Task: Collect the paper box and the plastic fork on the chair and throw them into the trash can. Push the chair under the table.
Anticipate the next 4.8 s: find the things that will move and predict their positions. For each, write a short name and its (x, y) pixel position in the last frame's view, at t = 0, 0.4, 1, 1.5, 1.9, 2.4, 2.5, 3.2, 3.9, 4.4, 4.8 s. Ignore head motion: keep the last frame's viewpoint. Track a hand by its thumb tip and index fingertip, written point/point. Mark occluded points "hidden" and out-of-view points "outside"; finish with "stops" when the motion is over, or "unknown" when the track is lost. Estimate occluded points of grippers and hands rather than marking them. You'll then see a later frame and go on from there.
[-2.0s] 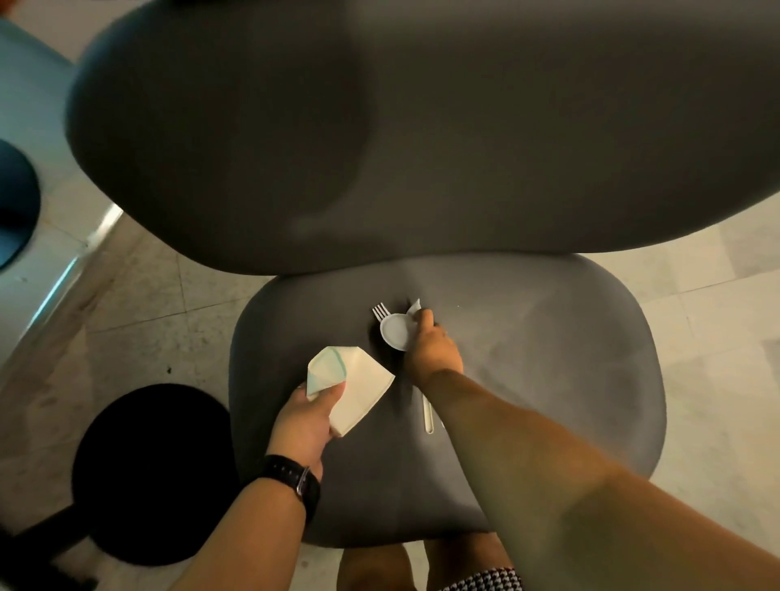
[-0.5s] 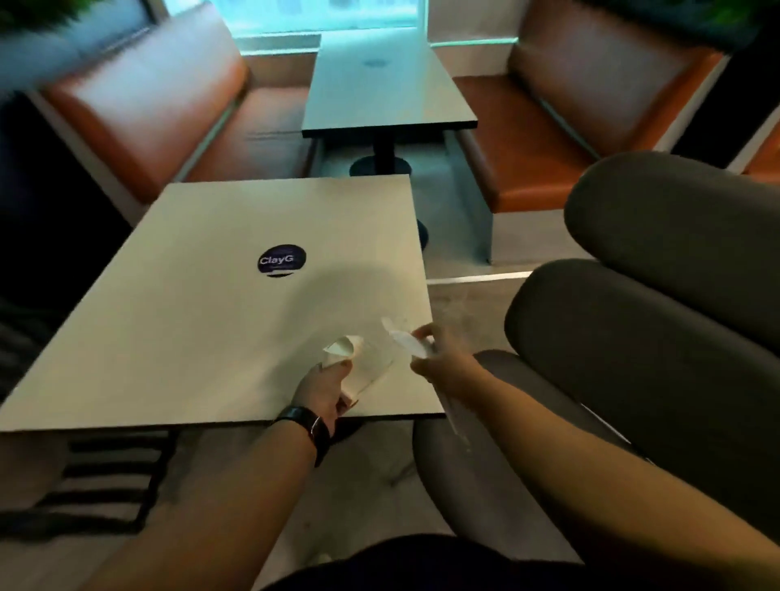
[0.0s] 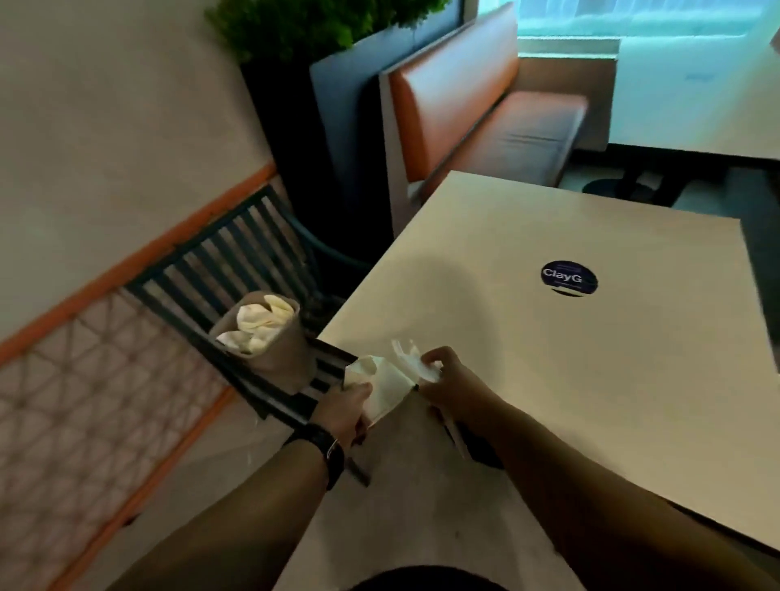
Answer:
white paper box: (378, 385) (256, 359) (215, 328) (237, 314) (233, 304) hidden hidden hidden hidden hidden hidden
white plastic fork with small cup: (418, 368) (285, 332) (252, 294) (243, 290) (246, 294) hidden hidden hidden hidden hidden hidden
left hand: (371, 384)/(368, 381) (247, 357)/(247, 355) (210, 327)/(209, 329) (230, 317)/(228, 323) (232, 293)/(235, 296) (317, 275)/(327, 273) (344, 283)/(355, 279) outside outside unknown
right hand: (419, 389)/(424, 365) (291, 352)/(289, 333) (261, 306)/(259, 298) (264, 300)/(267, 298) (275, 293)/(279, 295) (337, 291)/(351, 287) (364, 307)/(379, 302) outside unknown

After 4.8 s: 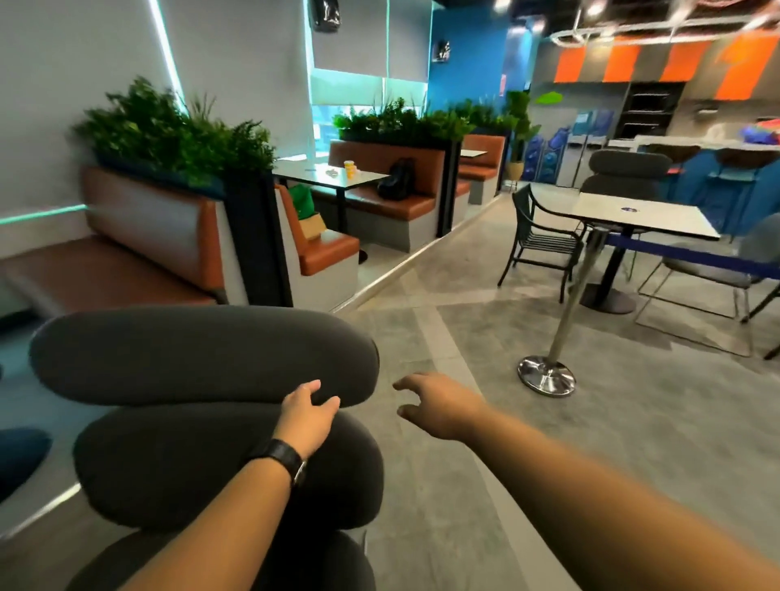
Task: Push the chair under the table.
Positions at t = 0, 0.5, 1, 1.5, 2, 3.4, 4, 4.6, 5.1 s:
gray padded chair: (219, 469) (224, 451) (196, 486) (211, 524) (187, 532) (296, 434) (222, 475) (108, 515) (34, 557)
left hand: (336, 394)/(319, 377) (309, 314)/(273, 311) (336, 311)/(271, 317) (338, 315)/(281, 322) (347, 316)/(307, 316) (418, 294)/(398, 317) (307, 310)/(288, 344) (154, 320)/(127, 370) (32, 358)/outside
right hand: (395, 405)/(391, 378) (337, 324)/(328, 303) (277, 308)/(258, 301) (231, 325)/(193, 313) (246, 313)/(237, 328) (375, 284)/(345, 287) (276, 296)/(246, 299) (130, 311)/(100, 313) (29, 337)/(2, 336)

